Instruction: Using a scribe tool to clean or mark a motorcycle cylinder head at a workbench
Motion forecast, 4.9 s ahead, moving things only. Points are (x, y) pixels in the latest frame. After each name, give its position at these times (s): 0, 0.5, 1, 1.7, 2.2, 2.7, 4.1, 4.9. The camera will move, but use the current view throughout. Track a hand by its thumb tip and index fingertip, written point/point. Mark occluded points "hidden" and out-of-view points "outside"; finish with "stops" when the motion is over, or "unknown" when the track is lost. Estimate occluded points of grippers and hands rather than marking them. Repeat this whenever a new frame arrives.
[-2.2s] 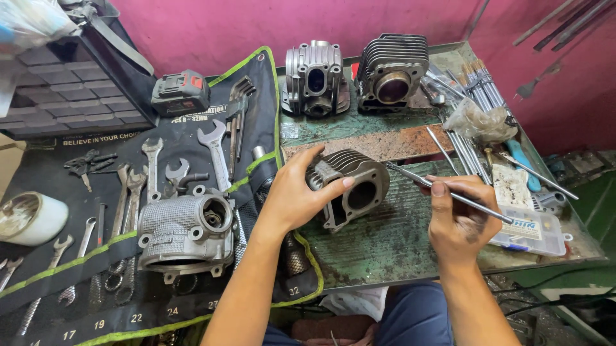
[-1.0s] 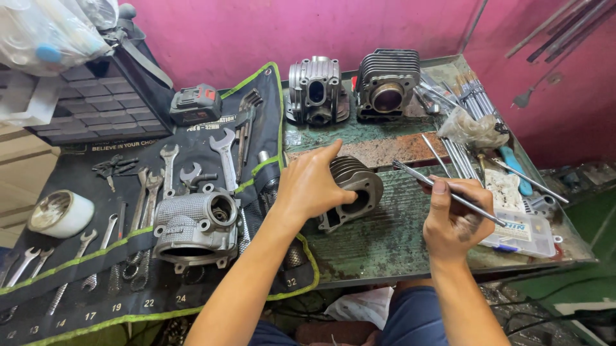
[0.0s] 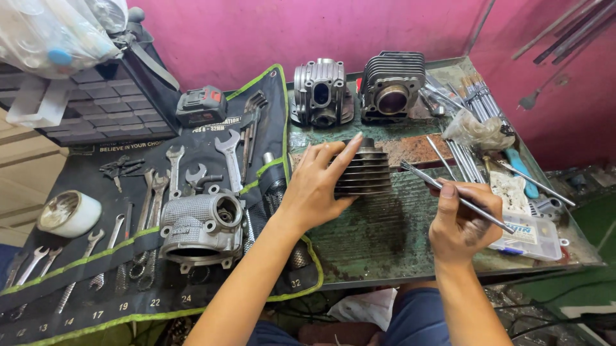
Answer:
finned metal engine cylinder: (355, 169) (336, 180) (357, 186) (342, 186) (347, 190) (348, 191) (331, 171) (331, 168)
long steel scribe tool: (457, 197) (454, 196) (457, 198) (429, 209) (443, 202) (417, 199) (405, 136) (404, 154)
left hand: (354, 194)/(360, 140) (326, 210)/(329, 144) (349, 207)/(356, 152) (345, 217)/(339, 151) (342, 219)/(346, 155) (339, 221)/(347, 155) (339, 201)/(321, 140) (340, 199)/(317, 139)
right hand: (451, 184)/(458, 194) (448, 183)/(458, 193) (454, 189)/(464, 194) (417, 202)/(426, 205) (432, 194)/(445, 199) (406, 196)/(417, 195) (397, 132)/(409, 121) (394, 150)/(409, 142)

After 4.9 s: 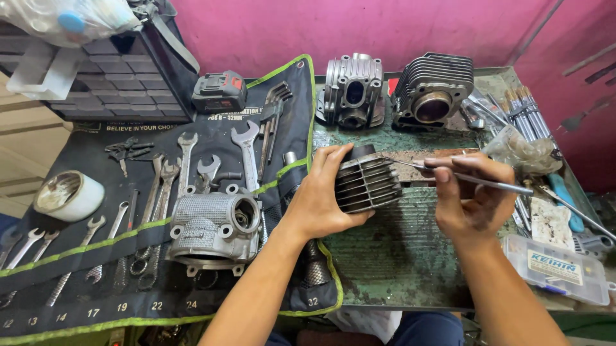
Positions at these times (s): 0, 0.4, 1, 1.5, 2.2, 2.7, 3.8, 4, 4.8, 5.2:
finned metal engine cylinder: (364, 180) (367, 184) (368, 186) (368, 186) (365, 185) (367, 184) (368, 185) (368, 185) (372, 190) (376, 192)
long steel scribe tool: (456, 175) (459, 194) (455, 187) (459, 175) (448, 199) (457, 174) (440, 203) (453, 194) (488, 184) (437, 177)
left hand: (370, 215)/(353, 146) (367, 218)/(359, 145) (370, 219)/(359, 150) (368, 219)/(359, 151) (369, 218)/(356, 148) (369, 219)/(357, 149) (367, 218)/(357, 148) (368, 218)/(358, 149) (366, 226)/(364, 153) (367, 226)/(371, 154)
right hand: (444, 169)/(465, 162) (430, 183)/(447, 184) (442, 183)/(463, 177) (442, 168)/(458, 162) (432, 190)/(444, 185) (436, 174)/(457, 162) (426, 200)/(440, 197) (437, 188)/(456, 189) (480, 173)/(503, 176) (422, 171)/(436, 172)

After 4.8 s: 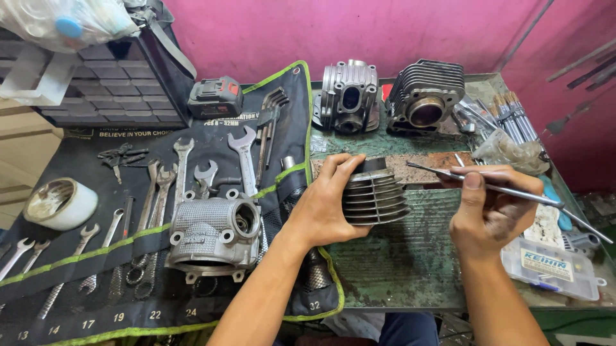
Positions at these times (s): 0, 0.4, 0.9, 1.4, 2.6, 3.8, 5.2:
finned metal engine cylinder: (372, 192) (375, 195) (372, 191) (383, 205) (368, 189) stops
long steel scribe tool: (484, 185) (435, 179) (470, 182) (469, 177) (422, 175) (465, 177) (468, 167)
left hand: (366, 228)/(363, 156) (367, 228)/(370, 157) (368, 227)/(363, 156) (366, 240)/(379, 170) (364, 223)/(359, 153) (368, 216)/(351, 149) (358, 221)/(353, 150)
right hand: (476, 174)/(498, 177) (420, 173)/(434, 174) (463, 173)/(481, 173) (471, 168)/(485, 173) (413, 176)/(423, 177) (460, 169)/(478, 168) (466, 155)/(474, 162)

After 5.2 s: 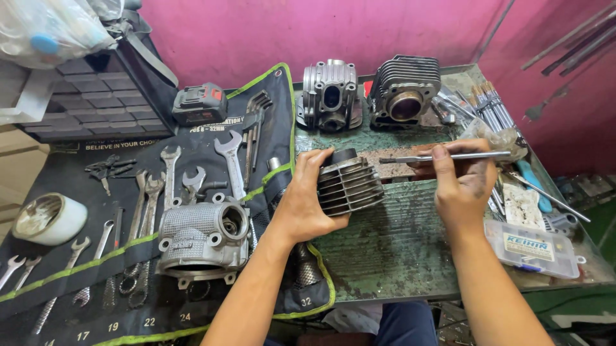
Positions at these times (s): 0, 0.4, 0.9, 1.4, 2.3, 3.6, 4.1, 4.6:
long steel scribe tool: (445, 158) (430, 159) (434, 165) (432, 160) (432, 154) (436, 165) (434, 168) (425, 175)
right hand: (442, 146)/(450, 152) (422, 149)/(431, 153) (428, 153)/(435, 157) (436, 147)/(441, 151) (430, 145)/(435, 148) (427, 154)/(437, 157) (426, 157)/(436, 161) (412, 169)/(424, 170)

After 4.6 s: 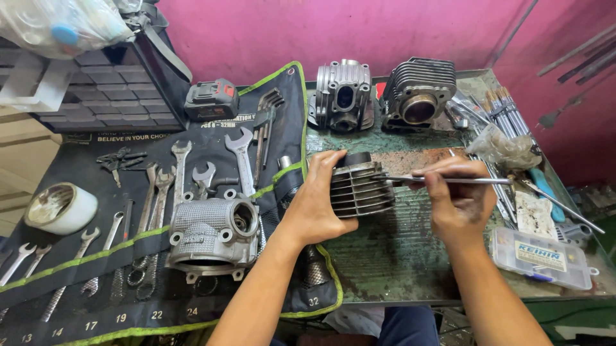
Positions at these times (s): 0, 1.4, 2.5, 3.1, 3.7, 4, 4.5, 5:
long steel scribe tool: (441, 180) (443, 159) (436, 161) (440, 162) (440, 160) (444, 169) (463, 172) (457, 160)
right hand: (428, 173)/(440, 175) (441, 150)/(448, 153) (433, 152)/(442, 154) (441, 151)/(447, 156) (441, 150)/(447, 154) (444, 159)/(454, 161) (458, 162)/(474, 166) (458, 151)/(464, 156)

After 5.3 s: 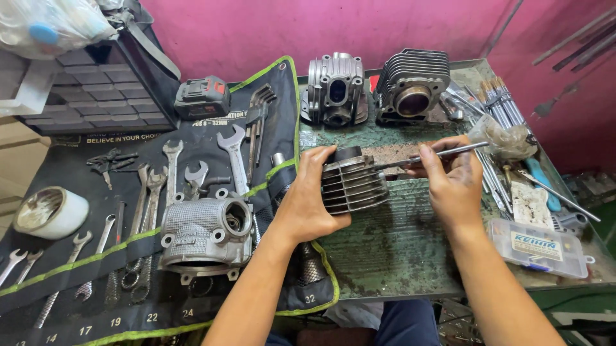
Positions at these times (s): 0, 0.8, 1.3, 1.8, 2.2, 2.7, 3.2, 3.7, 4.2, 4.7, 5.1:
right hand: (427, 145)/(436, 148) (425, 143)/(432, 146) (437, 141)/(442, 146) (431, 144)/(438, 148) (425, 146)/(432, 149) (423, 147)/(432, 150) (425, 144)/(433, 150) (427, 143)/(433, 149) (422, 146)/(428, 151) (417, 149)/(423, 154) (442, 146)/(445, 150)

